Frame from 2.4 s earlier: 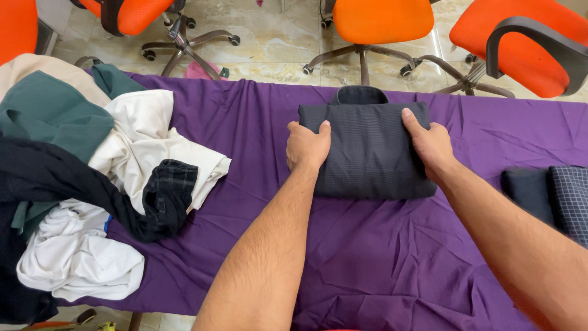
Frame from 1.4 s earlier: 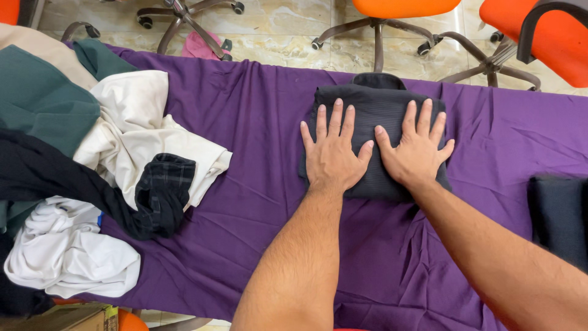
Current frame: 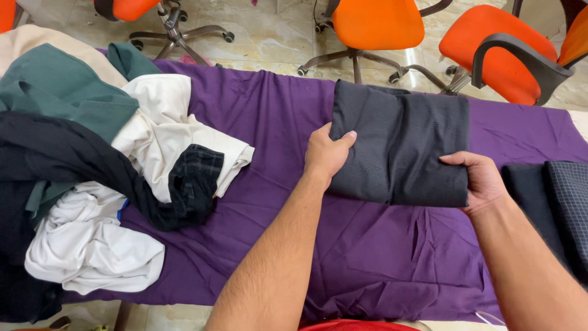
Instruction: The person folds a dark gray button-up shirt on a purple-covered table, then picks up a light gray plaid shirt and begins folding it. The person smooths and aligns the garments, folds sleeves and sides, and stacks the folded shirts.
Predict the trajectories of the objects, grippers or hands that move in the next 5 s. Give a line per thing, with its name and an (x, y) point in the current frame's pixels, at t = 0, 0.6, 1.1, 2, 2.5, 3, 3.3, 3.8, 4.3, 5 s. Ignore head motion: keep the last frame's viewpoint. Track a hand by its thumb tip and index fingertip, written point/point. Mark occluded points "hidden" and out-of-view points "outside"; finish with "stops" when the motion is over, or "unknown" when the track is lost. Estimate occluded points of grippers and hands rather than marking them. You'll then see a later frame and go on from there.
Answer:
dark gray button-up shirt: (401, 145) (578, 199) outside outside stops
left hand: (352, 133)/(341, 125) (524, 151)/(518, 133) outside (568, 232)/(568, 187) (402, 230)/(388, 191) (225, 248)/(205, 223) (262, 240)/(239, 215) (287, 266)/(267, 232) (250, 307)/(247, 261) (69, 199)/outside
right hand: (446, 157)/(430, 152) outside outside (563, 211)/outside (443, 219)/(474, 194) (403, 231)/(433, 207) (343, 245)/(354, 205) (314, 283)/(311, 241) (263, 314)/(255, 269) (152, 238)/(138, 179)

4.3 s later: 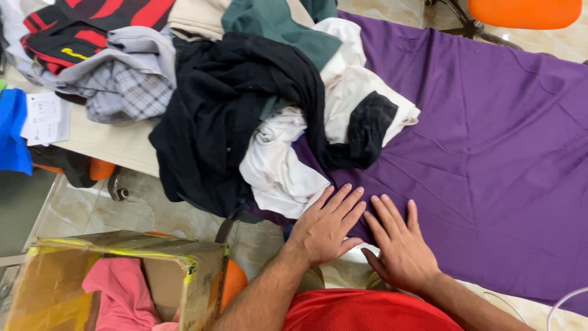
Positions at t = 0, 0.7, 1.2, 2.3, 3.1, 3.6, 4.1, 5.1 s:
light gray plaid shirt: (124, 75) (124, 75) (128, 34) (563, 138) (560, 149) (532, 137) (523, 114) (587, 146)
left hand: (359, 243)/(361, 202) (238, 109)/(182, 95) (214, 18)/(208, 5) (472, 55)/(465, 34) (426, 117)/(426, 129) (404, 104)/(392, 98) (506, 135)/(499, 134) outside
right hand: (365, 253)/(366, 211) (304, 157)/(311, 99) (278, 119)/(292, 69) outside outside outside (547, 173)/(551, 142) outside

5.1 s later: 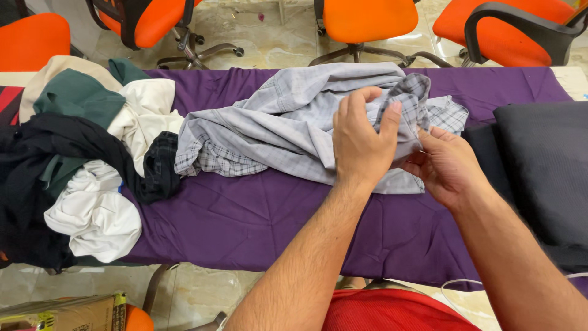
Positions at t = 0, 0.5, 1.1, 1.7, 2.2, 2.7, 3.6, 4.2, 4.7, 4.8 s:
light gray plaid shirt: (322, 124) (314, 116) (284, 117) (328, 124) (321, 128) (351, 133) (343, 126) (370, 134) (374, 152) (375, 148)
left hand: (396, 108)/(375, 96) (368, 137)/(360, 141) (339, 90)/(330, 98) (315, 106)/(306, 89) (310, 170)/(301, 142) (341, 92)/(359, 100) (312, 104)/(324, 103) (350, 128)/(350, 129) (368, 115)/(368, 111) (350, 120)/(343, 113)
right hand: (418, 127)/(406, 126) (432, 100)/(409, 90) (340, 149)/(341, 147) (449, 117)/(425, 110) (498, 77)/(456, 87) (412, 78)/(409, 52) (370, 126)/(356, 120) (448, 102)/(426, 98) (413, 124)/(431, 104) (448, 117)/(455, 105)

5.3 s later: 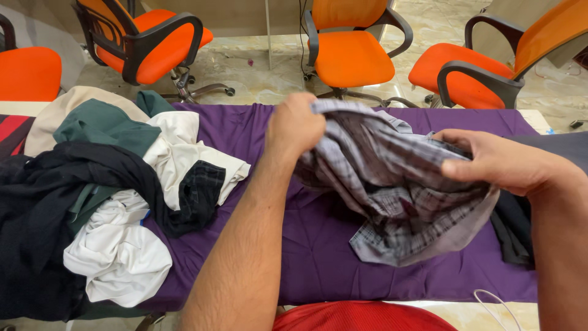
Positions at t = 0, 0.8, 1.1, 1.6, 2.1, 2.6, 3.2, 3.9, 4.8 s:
light gray plaid shirt: (395, 179) (376, 170) (378, 181) (353, 195) (367, 200) (361, 198) (363, 199) stops
left hand: (317, 118)/(321, 104) (318, 121)/(324, 116) (291, 94)/(277, 76) (406, 208)/(405, 191) (386, 196)/(381, 178) (398, 186)/(387, 176) (401, 179)/(397, 154) (399, 197)/(395, 199) (397, 154)/(388, 174)
right hand: (432, 158)/(425, 142) (457, 137)/(439, 138) (454, 129)/(432, 129) (400, 200)/(399, 202) (441, 158)/(420, 163) (404, 204)/(420, 159) (423, 194)/(416, 191) (412, 197)/(405, 199) (423, 203)/(423, 192)

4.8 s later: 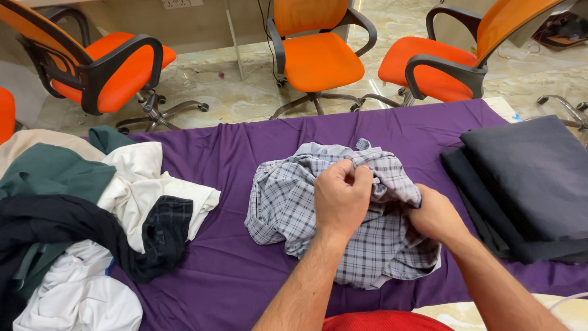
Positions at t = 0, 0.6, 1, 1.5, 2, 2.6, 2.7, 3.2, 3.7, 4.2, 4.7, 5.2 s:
left hand: (363, 167)/(357, 188) (396, 187)/(380, 212) (394, 178)/(384, 207) (408, 197)/(390, 223) (357, 165)/(352, 186) (365, 207)/(365, 209) (366, 213)/(360, 216) (382, 181)/(373, 186) (397, 169)/(372, 181) (384, 195)/(382, 191) (350, 172)/(345, 166) (365, 170)/(355, 152)
right hand: (402, 206)/(401, 193) (429, 176)/(446, 150) (381, 202)/(383, 185) (409, 187)/(390, 183) (409, 174)/(400, 180) (396, 176)/(390, 183) (388, 181)/(382, 187) (372, 223)/(367, 194) (412, 186)/(426, 144) (382, 200)/(374, 178) (372, 202)/(383, 179) (386, 190)/(390, 187)

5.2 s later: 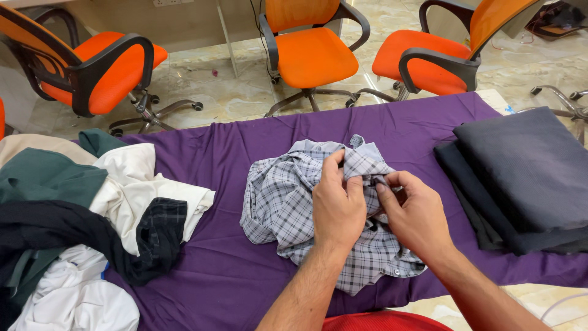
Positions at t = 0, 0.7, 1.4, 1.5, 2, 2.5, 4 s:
left hand: (357, 169)/(347, 151) (349, 220)/(344, 220) (326, 169)/(326, 175) (314, 158)/(314, 165) (350, 162)/(332, 193) (370, 207)/(366, 198) (377, 213)/(372, 214)
right hand: (379, 189)/(384, 185) (374, 202)/(365, 198) (402, 213)/(394, 187) (408, 213)/(397, 187) (376, 221)/(388, 196) (391, 179)/(379, 187) (390, 180)/(390, 181)

